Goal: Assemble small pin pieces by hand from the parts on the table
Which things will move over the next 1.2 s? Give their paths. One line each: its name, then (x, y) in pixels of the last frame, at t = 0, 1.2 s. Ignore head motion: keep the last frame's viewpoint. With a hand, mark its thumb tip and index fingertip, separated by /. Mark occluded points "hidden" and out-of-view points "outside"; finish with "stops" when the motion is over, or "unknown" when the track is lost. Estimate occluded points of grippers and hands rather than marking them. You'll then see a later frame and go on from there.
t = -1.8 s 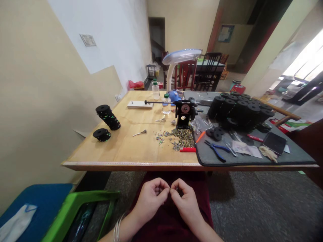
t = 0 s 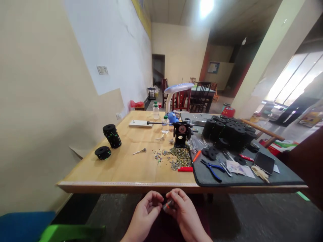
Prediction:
small metal pin piece: (165, 204) (135, 163)
left hand: (162, 208)/(162, 201) (134, 156)/(134, 158)
right hand: (171, 191)/(171, 196) (155, 184)/(155, 186)

